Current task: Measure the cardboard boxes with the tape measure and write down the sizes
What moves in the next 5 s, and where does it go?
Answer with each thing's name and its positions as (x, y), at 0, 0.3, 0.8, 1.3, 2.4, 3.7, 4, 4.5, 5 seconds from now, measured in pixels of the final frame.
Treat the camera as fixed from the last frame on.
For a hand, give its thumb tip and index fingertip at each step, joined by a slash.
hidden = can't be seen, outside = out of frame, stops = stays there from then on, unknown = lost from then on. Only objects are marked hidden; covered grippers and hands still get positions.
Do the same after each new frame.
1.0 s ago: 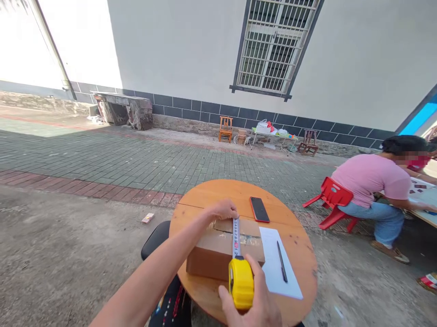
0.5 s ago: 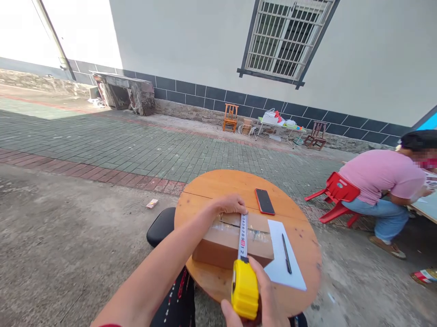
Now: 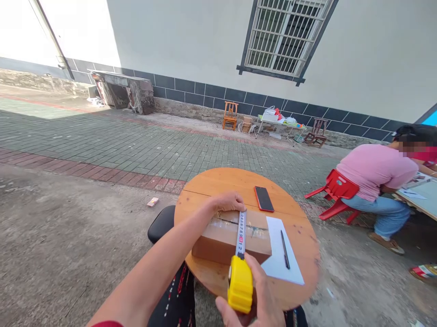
yellow tape measure: (240, 283) (245, 285) (276, 304) (276, 299) (255, 260) (242, 262) (242, 265) (239, 267) (252, 263)
left hand: (247, 211)/(237, 212) (246, 205)/(241, 208) (252, 236)/(252, 236) (196, 249)/(193, 235) (241, 244)/(231, 256) (227, 201)/(225, 204) (234, 202)/(228, 201) (234, 202)/(230, 199) (235, 193)/(231, 193)

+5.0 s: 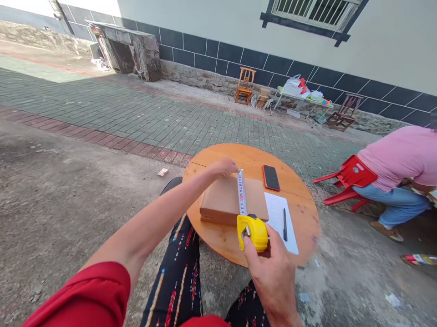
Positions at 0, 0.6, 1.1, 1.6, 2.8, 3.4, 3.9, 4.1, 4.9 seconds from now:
yellow tape measure: (253, 233) (250, 200) (228, 178) stops
cardboard box: (232, 201) (232, 201) (232, 201) (220, 190) (215, 182) stops
black pen: (285, 224) (285, 224) (285, 224) (285, 224) (340, 234) (318, 240) (306, 234) stops
left hand: (242, 169)/(238, 169) (201, 237)/(207, 237) (201, 231)/(197, 211) (203, 200)/(196, 188) (278, 262)/(287, 253) (283, 257)/(287, 248) stops
right hand: (249, 236)/(259, 223) (255, 213)/(252, 195) (251, 211)/(254, 192) (242, 200)/(251, 188) (339, 232)/(326, 227) (300, 228)/(295, 229) (290, 225)/(287, 228) stops

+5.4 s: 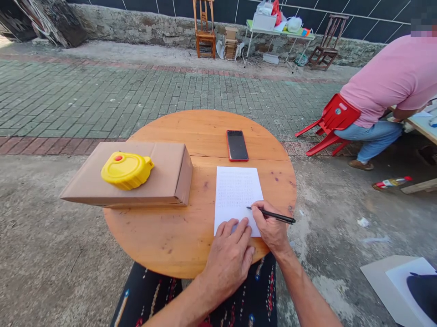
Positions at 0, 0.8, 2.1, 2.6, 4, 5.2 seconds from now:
black pen: (272, 214) (274, 214) (279, 213) (277, 214) (280, 215) (290, 216)
left hand: (250, 246)/(253, 231) (246, 235)/(254, 225) stops
right hand: (256, 206)/(253, 210) (257, 206)/(254, 210) (260, 204)/(258, 208) (258, 204)/(256, 209) (261, 205)/(258, 207) (269, 204)/(266, 207)

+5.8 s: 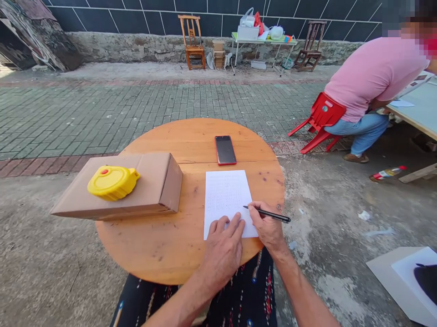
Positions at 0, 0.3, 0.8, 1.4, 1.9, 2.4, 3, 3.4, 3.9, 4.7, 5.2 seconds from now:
yellow tape measure: (113, 183) (113, 183) (113, 183) (113, 183) (113, 183) (113, 183) (113, 183) (113, 183) (113, 183) (113, 183) (127, 196)
cardboard box: (120, 189) (120, 189) (120, 189) (120, 189) (120, 189) (120, 189) (120, 189) (120, 189) (120, 189) (125, 193) (137, 198)
black pen: (268, 213) (266, 212) (263, 212) (265, 212) (273, 214) (263, 217) (229, 213) (231, 204) stops
left hand: (235, 237)/(244, 222) (235, 237)/(244, 222) (235, 236)/(245, 222) (235, 237)/(245, 222) (235, 237)/(244, 223) (236, 237)/(243, 232) (215, 256)/(219, 238) (225, 260)/(224, 235) (227, 255)/(227, 231) (54, 209)/(57, 196) (69, 228)/(79, 209)
right hand: (251, 206)/(248, 209) (251, 205)/(247, 209) (249, 205)/(247, 209) (250, 206)/(247, 210) (256, 203)/(254, 206) (255, 205)/(252, 195) (238, 201)/(227, 195) (259, 214)/(244, 200) (267, 296)/(258, 281) (130, 215)/(129, 185) (116, 219)/(145, 182)

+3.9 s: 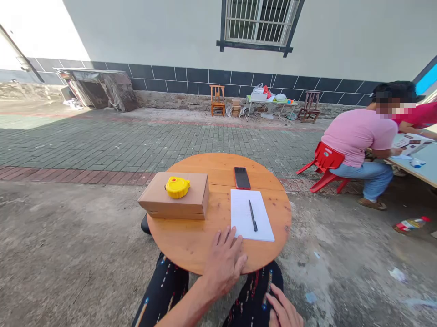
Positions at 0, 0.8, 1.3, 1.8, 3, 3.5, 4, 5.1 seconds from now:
yellow tape measure: (178, 187) (178, 187) (195, 192) (237, 222) hidden (247, 307) (254, 232) (242, 190)
cardboard box: (175, 196) (177, 196) (181, 202) (197, 217) stops
left hand: (244, 256)/(244, 238) (143, 198)/(140, 192) (150, 211)/(151, 202) (166, 240)/(162, 227) unknown
right hand: (277, 305)/(269, 290) (190, 206)/(194, 187) (190, 203)/(203, 187) (239, 233)/(240, 213) unknown

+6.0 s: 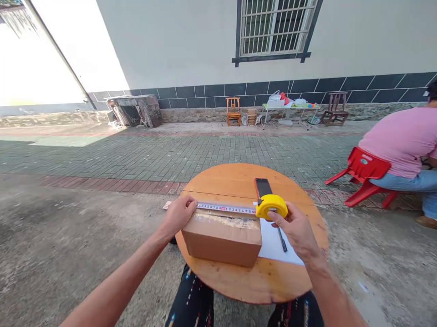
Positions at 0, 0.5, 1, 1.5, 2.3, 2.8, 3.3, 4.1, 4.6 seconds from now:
yellow tape measure: (272, 207) (280, 211) (279, 212) (273, 211) (227, 261) (226, 286) (223, 290) (229, 315) (248, 234)
cardboard box: (222, 233) (222, 233) (222, 233) (222, 233) (222, 233) (222, 233) (222, 233) (222, 233) (225, 210)
left hand: (195, 202)/(193, 209) (197, 203)/(188, 211) (197, 204)/(188, 211) (192, 193)/(188, 201) (237, 200)/(233, 198) (228, 206)/(223, 210) (228, 206)/(221, 210) (196, 242)/(202, 246) (221, 202)/(221, 210)
right hand: (268, 210)/(271, 206) (277, 214)/(278, 208) (276, 217)/(277, 211) (268, 218)/(275, 209) (205, 264)/(229, 238) (199, 288)/(231, 257) (203, 291)/(229, 259) unknown

